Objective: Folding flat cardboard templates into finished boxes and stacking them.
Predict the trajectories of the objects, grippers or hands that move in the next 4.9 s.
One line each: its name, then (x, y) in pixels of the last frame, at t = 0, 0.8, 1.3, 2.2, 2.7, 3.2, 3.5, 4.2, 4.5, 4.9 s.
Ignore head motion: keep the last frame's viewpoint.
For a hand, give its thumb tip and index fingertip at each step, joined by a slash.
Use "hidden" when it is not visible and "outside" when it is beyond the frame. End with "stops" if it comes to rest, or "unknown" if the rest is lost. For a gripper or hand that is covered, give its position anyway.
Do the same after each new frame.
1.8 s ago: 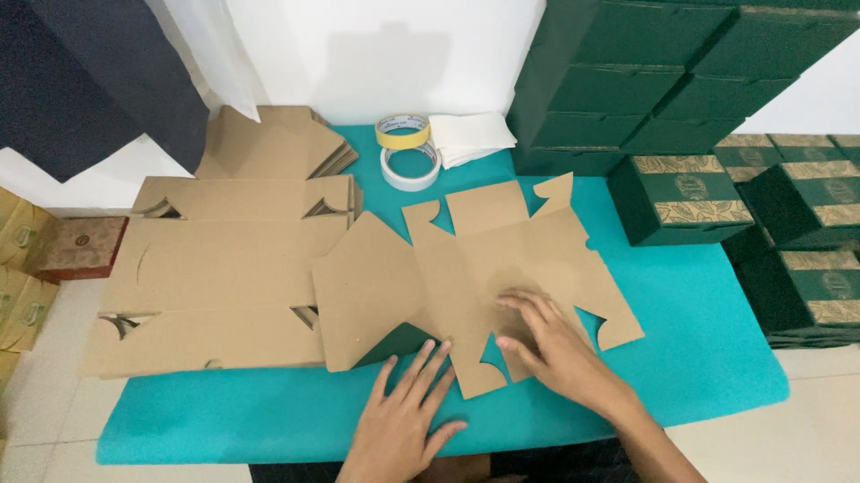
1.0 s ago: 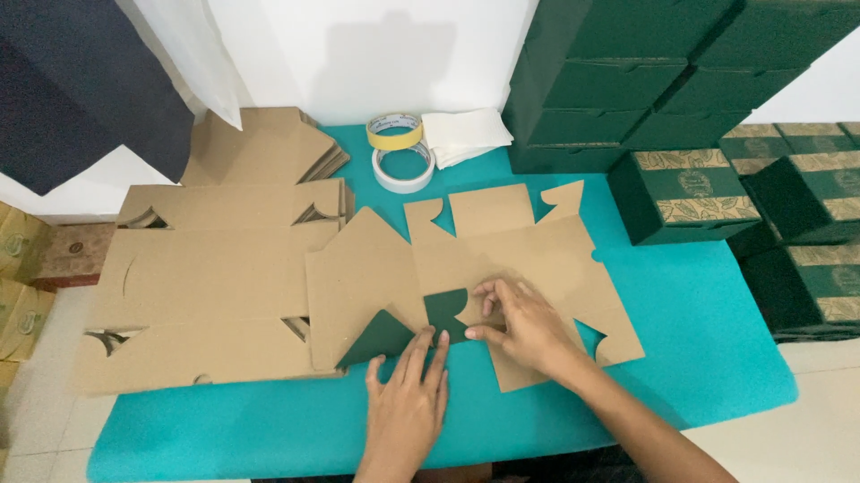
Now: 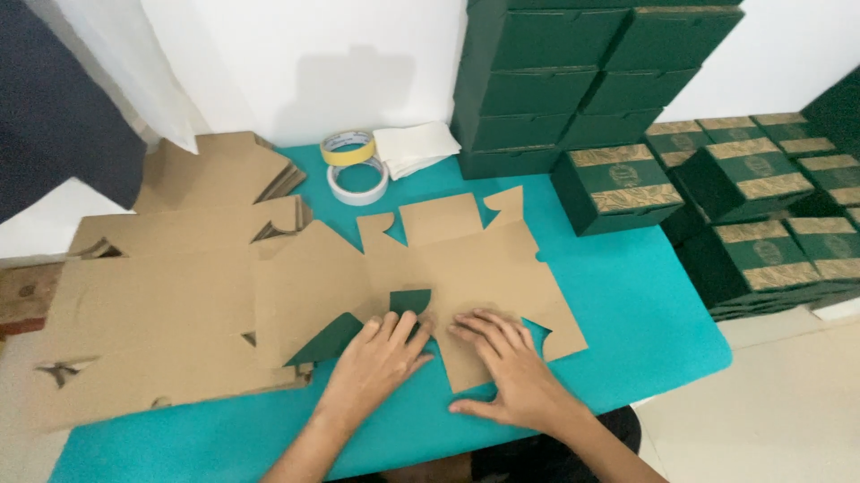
green and brown cardboard box template: (437, 279) (430, 281) (417, 284) (413, 282) (411, 280) (413, 279) (417, 279) (415, 280) (412, 283) (420, 275)
left hand: (430, 353)/(423, 317) (423, 377)/(438, 347) (445, 353)/(430, 337) (456, 363)/(457, 329) (441, 365)/(452, 330) (526, 370)/(521, 326) (522, 363)/(518, 328) (521, 356)/(523, 319) (519, 358)/(522, 318) (367, 384)/(377, 338)
right hand: (449, 403)/(448, 326) (481, 351)/(490, 307) (509, 342)/(491, 327) (467, 326)/(494, 272) (508, 318)/(547, 264) (571, 330)/(554, 312) (565, 345)/(547, 321) (536, 309)/(553, 278) (541, 316)/(581, 274) (542, 307)/(556, 272)

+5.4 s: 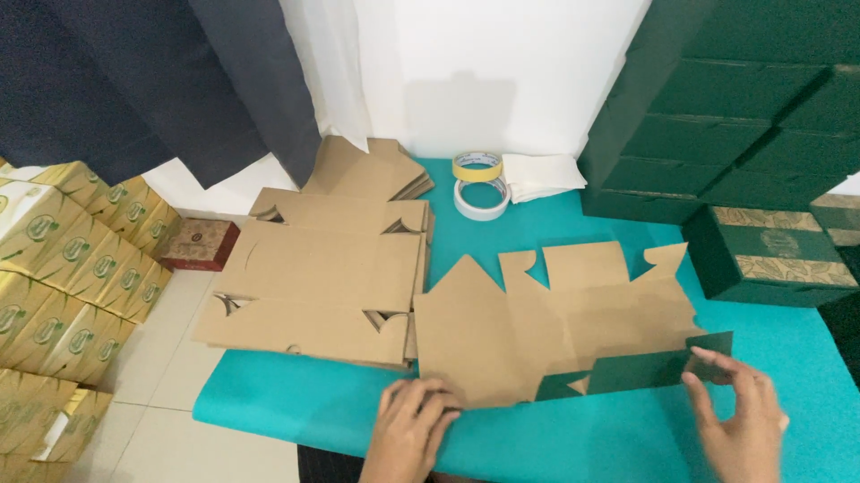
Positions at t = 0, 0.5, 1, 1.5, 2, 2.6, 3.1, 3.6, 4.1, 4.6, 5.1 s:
green and brown cardboard box template: (564, 325) (572, 339) (574, 337) (575, 336) (576, 337) (590, 334) (593, 336) (586, 338) (580, 344) stops
left hand: (458, 411)/(459, 403) (442, 400)/(403, 358) (444, 385)/(412, 345) (445, 385)/(413, 340) (448, 389)/(432, 353) (478, 355)/(442, 320) (486, 354)/(457, 313) (475, 427)/(451, 364) (474, 437)/(455, 379) (468, 420)/(445, 362) (458, 449)/(457, 410)
right hand: (686, 382)/(701, 352) (496, 440)/(488, 427) (473, 436)/(495, 442) (458, 400)/(452, 353) (460, 394)/(456, 345) (462, 393)/(458, 345) (474, 395)/(480, 345) (478, 397)/(477, 344) (467, 388)/(444, 344) (464, 355)/(438, 326) (467, 353)/(440, 327)

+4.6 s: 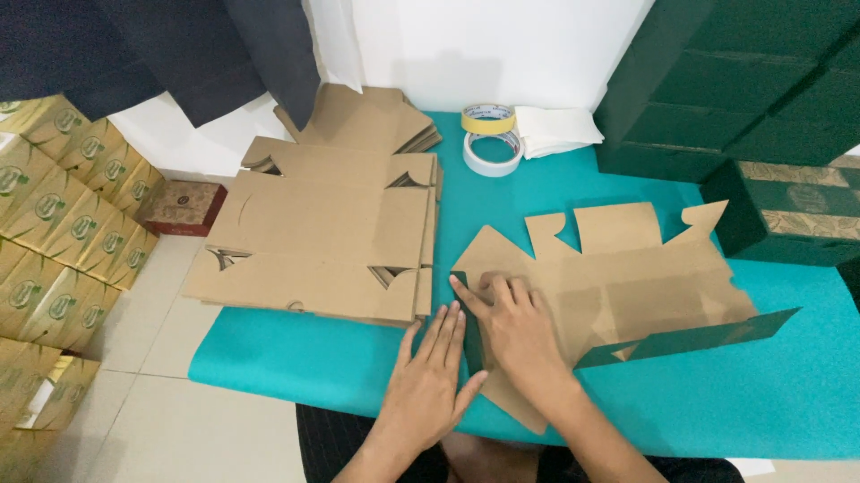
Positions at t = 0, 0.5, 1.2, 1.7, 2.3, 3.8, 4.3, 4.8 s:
green and brown cardboard box template: (605, 298) (607, 295) (601, 293) (614, 299) (551, 290) (569, 299) (570, 300) (560, 298)
left hand: (488, 372)/(462, 313) (477, 402)/(476, 363) (489, 407)/(483, 370) (470, 360)/(471, 355) (520, 343)/(521, 322) (608, 372)/(602, 375) (609, 359)/(600, 370) (615, 366)/(612, 367)
right hand: (480, 310)/(453, 279) (483, 306)/(455, 279) (480, 308)/(455, 277) (505, 328)/(488, 285) (696, 393)/(714, 361) (680, 386)/(665, 367) (674, 388)/(666, 384) (641, 384)/(634, 379)

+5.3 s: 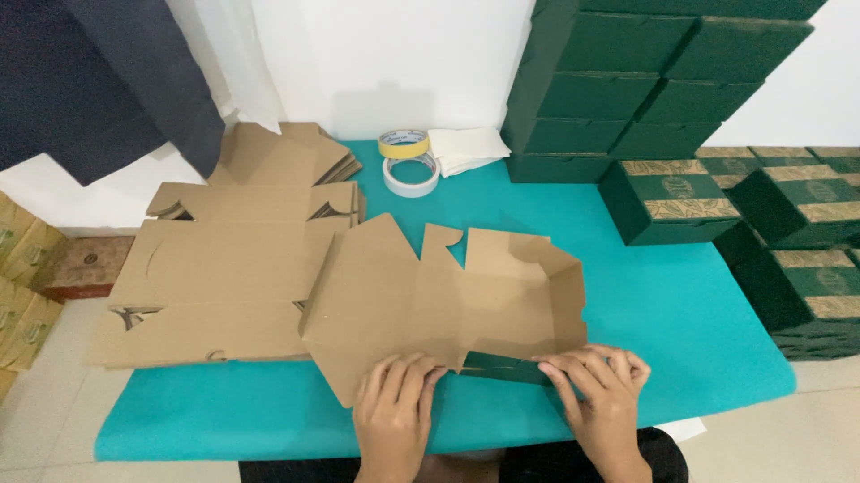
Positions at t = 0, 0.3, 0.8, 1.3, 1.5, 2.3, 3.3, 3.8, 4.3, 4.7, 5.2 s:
green and brown cardboard box template: (464, 302) (487, 301) (498, 300) (510, 299) (513, 296) (533, 306) (528, 301) (508, 295) (516, 293) (527, 292) (525, 291)
left hand: (440, 368)/(434, 366) (479, 379)/(486, 367) (498, 369)/(501, 363) (502, 369)/(510, 358) (505, 370)/(513, 358) (521, 399)/(528, 361) (558, 443)/(544, 395) (502, 382)/(488, 369) (514, 368)/(510, 355) (511, 355)/(498, 364) (515, 358)/(517, 357)
right hand: (545, 368)/(543, 359) (536, 370)/(540, 366) (528, 372)/(538, 376) (529, 383)/(516, 367) (527, 379)/(520, 364) (581, 348)/(565, 334) (588, 403)/(557, 384) (590, 372)/(580, 361) (564, 364)/(575, 353) (561, 357)/(569, 350) (573, 356)/(573, 347)

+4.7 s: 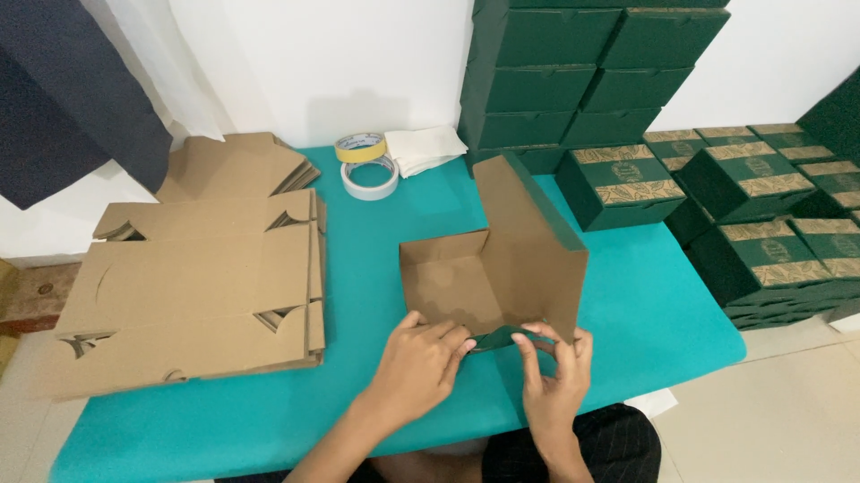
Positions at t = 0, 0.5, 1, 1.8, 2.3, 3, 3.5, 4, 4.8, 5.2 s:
green and brown cardboard box template: (484, 279) (481, 279) (480, 278) (475, 279) (478, 279) (473, 279) (478, 277) (467, 276) (452, 277) (444, 282)
left hand: (471, 341)/(460, 352) (475, 344)/(478, 343) (454, 357)/(458, 343) (451, 341)/(443, 334) (455, 338)/(445, 325) (427, 337)/(427, 336) (404, 368)/(411, 359) (419, 344)/(415, 334) (415, 327)/(419, 327) (418, 335)/(421, 334)
right hand: (520, 339)/(527, 332) (530, 338)/(530, 328) (528, 343)/(521, 331) (521, 339)/(519, 329) (517, 337)/(515, 326) (504, 340)/(513, 327) (496, 331)/(505, 327) (482, 339)/(492, 343) (480, 347)/(480, 350) (478, 351)/(483, 357)

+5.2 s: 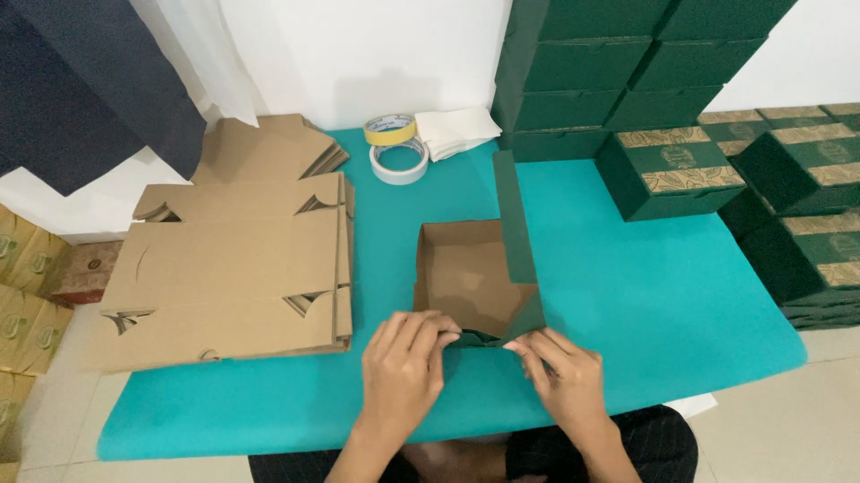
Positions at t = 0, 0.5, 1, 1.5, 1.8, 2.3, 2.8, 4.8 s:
green and brown cardboard box template: (477, 275) (481, 278) (481, 281) (498, 277) (484, 287) (461, 305) stops
left hand: (449, 329)/(452, 329) (453, 330)/(458, 332) (477, 348)/(467, 329) (443, 341)/(423, 294) (432, 342)/(399, 296) (426, 364)/(390, 316) (396, 340)/(360, 300) (399, 338)/(377, 295)
right hand: (511, 348)/(515, 354) (518, 350)/(514, 357) (511, 351)/(513, 353) (551, 320)/(545, 313) (549, 305)/(558, 283) (528, 309)/(518, 279) (544, 190)/(554, 188) (674, 376)/(668, 364)

